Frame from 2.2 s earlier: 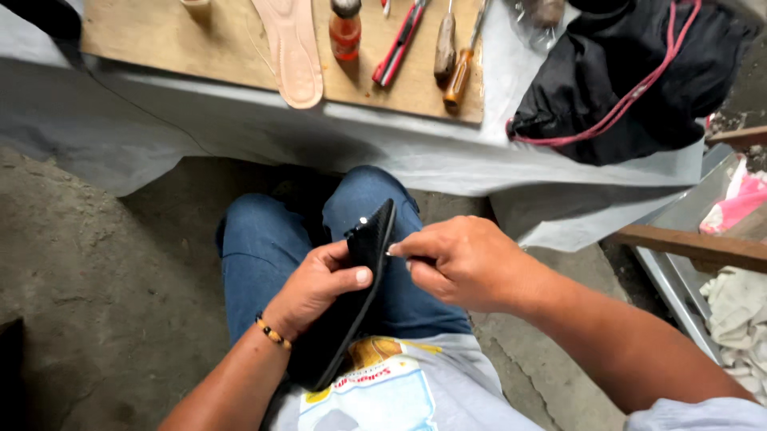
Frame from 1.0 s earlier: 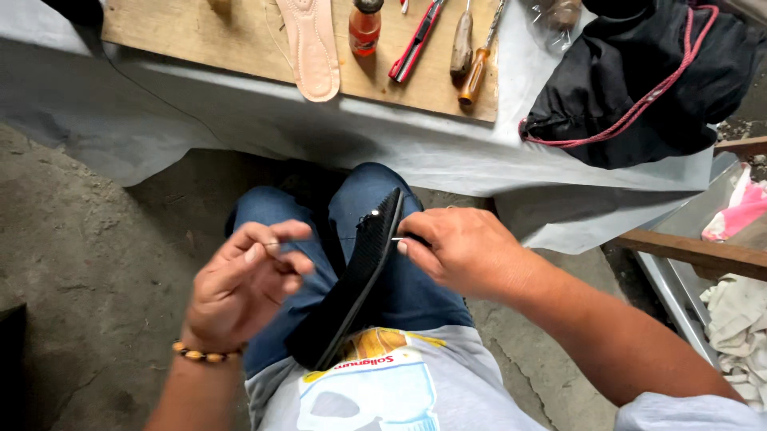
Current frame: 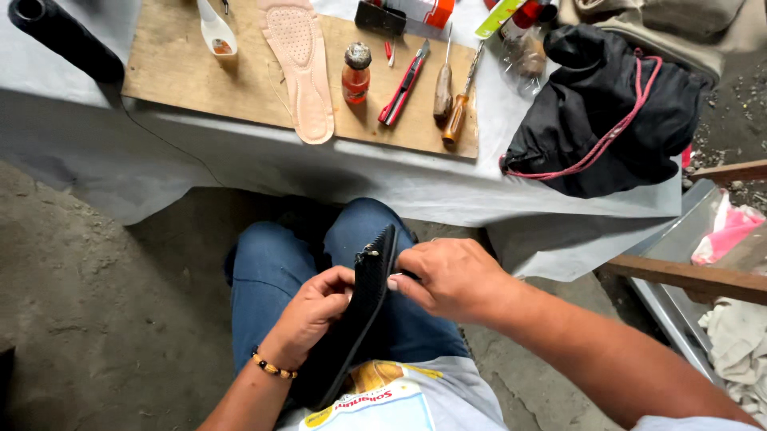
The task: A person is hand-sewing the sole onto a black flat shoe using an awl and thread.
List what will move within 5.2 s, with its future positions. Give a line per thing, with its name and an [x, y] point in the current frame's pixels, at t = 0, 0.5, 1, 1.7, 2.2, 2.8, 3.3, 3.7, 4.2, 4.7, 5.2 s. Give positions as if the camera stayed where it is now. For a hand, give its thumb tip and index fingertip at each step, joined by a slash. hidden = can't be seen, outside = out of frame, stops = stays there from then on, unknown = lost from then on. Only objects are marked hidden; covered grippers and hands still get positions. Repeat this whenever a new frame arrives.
black flat shoe: [357, 316] [363, 302] [367, 296] [371, 287] [372, 287] [373, 286] [376, 289] [372, 295] [369, 303] stops
sewing awl with dark red handle: [407, 274] [408, 263] [409, 251] [418, 237] [441, 257] [421, 248] [430, 252] [408, 252] [470, 241] [424, 266] [426, 264]
left hand: [354, 302]/[360, 288] [363, 267]/[370, 260] [313, 274]/[325, 260] [386, 297]/[351, 231] [384, 296]/[348, 231] [388, 298]/[373, 264] [387, 300]/[368, 291] [320, 285]/[288, 319] [367, 277]/[376, 273] [364, 276]/[372, 264] [370, 276]/[371, 266]
right hand: [390, 282]/[421, 277] [402, 254]/[399, 266] [372, 269]/[395, 259] [413, 240]/[403, 228] [439, 261]/[422, 257] [404, 241]/[398, 227] [386, 256]/[404, 223] [381, 257]/[414, 262] [459, 242]/[450, 229] [414, 271]/[412, 254] [418, 269]/[414, 262]

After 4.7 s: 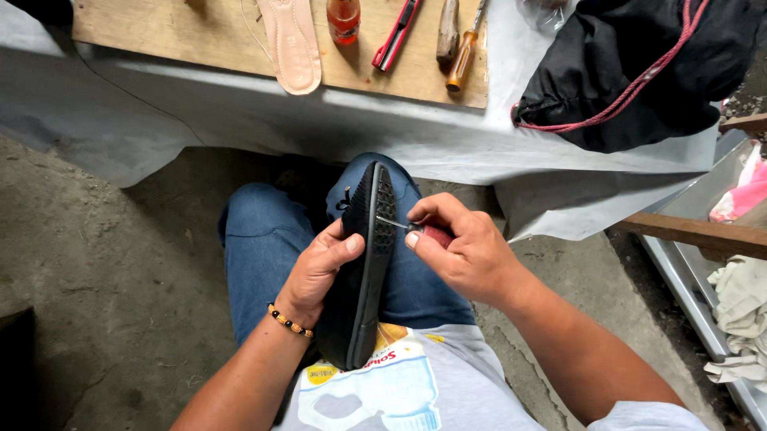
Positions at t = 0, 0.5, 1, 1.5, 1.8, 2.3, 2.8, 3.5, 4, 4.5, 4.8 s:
black flat shoe: [363, 269] [364, 270] [364, 275] [365, 278] [370, 267] [372, 271] [374, 266] [374, 260] [374, 257] stops
sewing awl with dark red handle: [424, 232] [426, 230] [422, 226] [416, 229] [427, 224] [422, 224] [447, 212] [421, 224] [432, 216] [474, 225] [570, 226]
left hand: [361, 242]/[370, 229] [367, 242]/[369, 232] [391, 241]/[386, 233] [395, 242]/[390, 226] [314, 239]/[314, 225] [379, 233]/[382, 219] [380, 241]/[382, 224] [316, 233]/[315, 207] [387, 262]/[342, 190] [385, 263]/[343, 214] [384, 261]/[369, 234]
right hand: [413, 238]/[411, 219] [418, 236]/[412, 229] [417, 231]/[418, 230] [401, 235]/[403, 229] [414, 230]/[414, 218] [409, 230]/[422, 230] [406, 222]/[464, 217] [381, 239]/[401, 225] [422, 218]/[413, 205] [469, 229]/[448, 219] [604, 198]/[585, 143]

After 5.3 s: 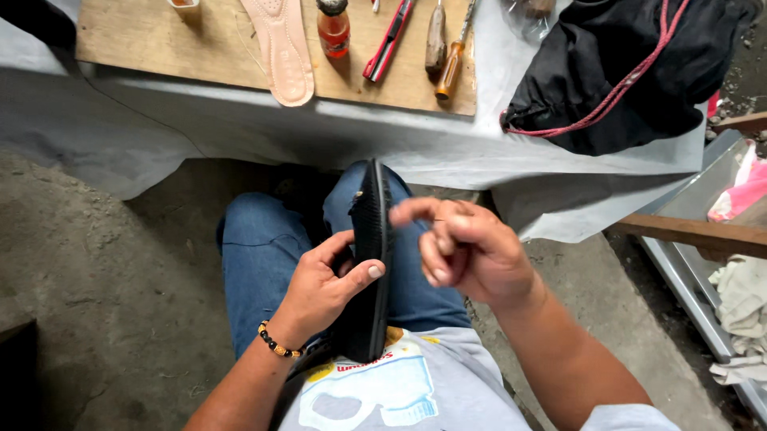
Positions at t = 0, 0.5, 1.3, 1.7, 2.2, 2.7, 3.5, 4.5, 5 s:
sewing awl with dark red handle: [458, 248] hidden hidden [419, 241] [416, 239] [423, 238] [411, 233] hidden hidden
left hand: [377, 267]/[372, 241] [379, 266]/[375, 244] [385, 247]/[376, 241] [370, 245]/[372, 234] [366, 244]/[370, 233] [385, 248]/[382, 234] [391, 244]/[385, 228] [375, 250]/[377, 230] [358, 238]/[360, 213]
right hand: [450, 221]/[444, 252] [386, 222]/[400, 203] [439, 193]/[428, 193] [416, 252]/[405, 227] [409, 245]/[397, 228] [421, 246]/[409, 241] [400, 244]/[403, 234] [396, 233]/[417, 235] [406, 241]/[408, 248]

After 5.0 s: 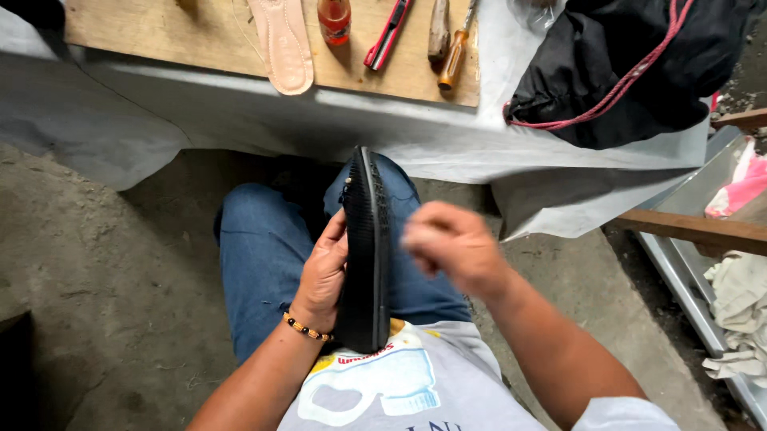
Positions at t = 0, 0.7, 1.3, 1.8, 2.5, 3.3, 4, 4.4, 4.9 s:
sewing awl with dark red handle: hidden [412, 218] [424, 223] [422, 223] [437, 238] [426, 226] [418, 217] [412, 221] [408, 219]
left hand: [358, 231]/[360, 206] [326, 238]/[311, 199] [369, 257]/[329, 194] [371, 257]/[342, 215] [367, 259]/[334, 228] [371, 248]/[371, 252] [355, 248]/[352, 267] [360, 222]/[357, 220] [258, 251]/[268, 282]
right hand: [407, 235]/[410, 242] [402, 227]/[396, 210] [416, 223]/[409, 215] [412, 225]/[404, 216] [450, 243]/[431, 235] [465, 228]/[453, 252] [367, 234]/[397, 206] [366, 234]/[398, 222] [367, 234]/[396, 220]

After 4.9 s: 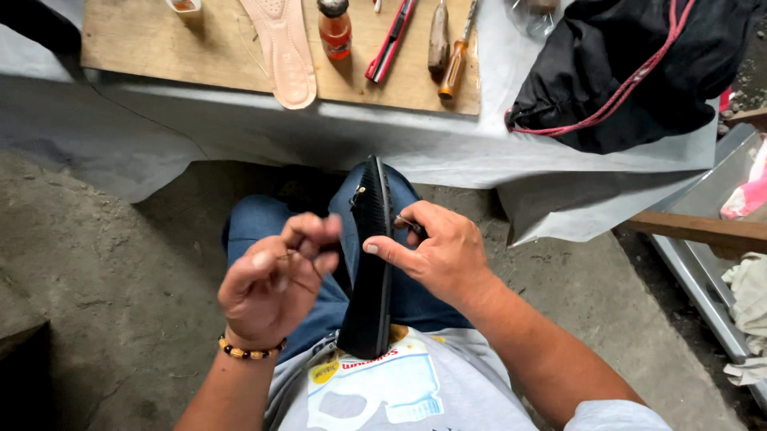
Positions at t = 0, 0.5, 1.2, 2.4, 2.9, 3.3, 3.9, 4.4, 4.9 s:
sewing awl with dark red handle: [411, 226] [399, 231] [420, 244] [427, 241] [420, 238] [421, 223] [416, 232] [429, 226] [442, 220]
left hand: [264, 261]/[274, 290] [359, 255]/[362, 261] [371, 252]/[376, 239] [388, 253]/[386, 235] [398, 245]/[393, 227] [339, 232]/[329, 236] [338, 255]/[352, 244] [392, 249]/[391, 237] [366, 239]/[379, 235]
right hand: [370, 242]/[399, 227] [373, 236]/[407, 236] [429, 247]/[409, 231] [423, 244]/[412, 241] [407, 242]/[408, 238] [413, 232]/[417, 224] [411, 239]/[420, 239] [409, 236]/[431, 240] [404, 245]/[430, 220]

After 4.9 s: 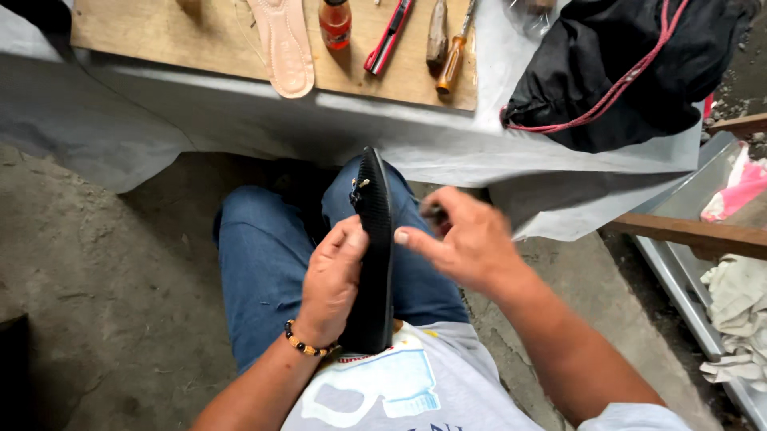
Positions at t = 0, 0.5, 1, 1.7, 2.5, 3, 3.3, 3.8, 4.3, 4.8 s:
sewing awl with dark red handle: [436, 215] [415, 231] [421, 221] [432, 231] [452, 248] [420, 231] [418, 223] [421, 246] [416, 246] [425, 236]
left hand: [360, 233]/[373, 229] [323, 238]/[318, 222] [380, 260]/[337, 202] [375, 258]/[345, 224] [373, 254]/[376, 241] [339, 247]/[327, 279] [334, 245]/[327, 277] [370, 256]/[368, 242] [366, 257]/[365, 240] [396, 248]/[390, 232]
right hand: [398, 239]/[424, 215] [375, 251]/[400, 235] [411, 224]/[406, 210] [422, 239]/[414, 228] [444, 223]/[448, 255] [371, 239]/[416, 239] [379, 238]/[405, 228] [418, 248]/[397, 228] [409, 252]/[404, 242] [416, 242]/[424, 240]

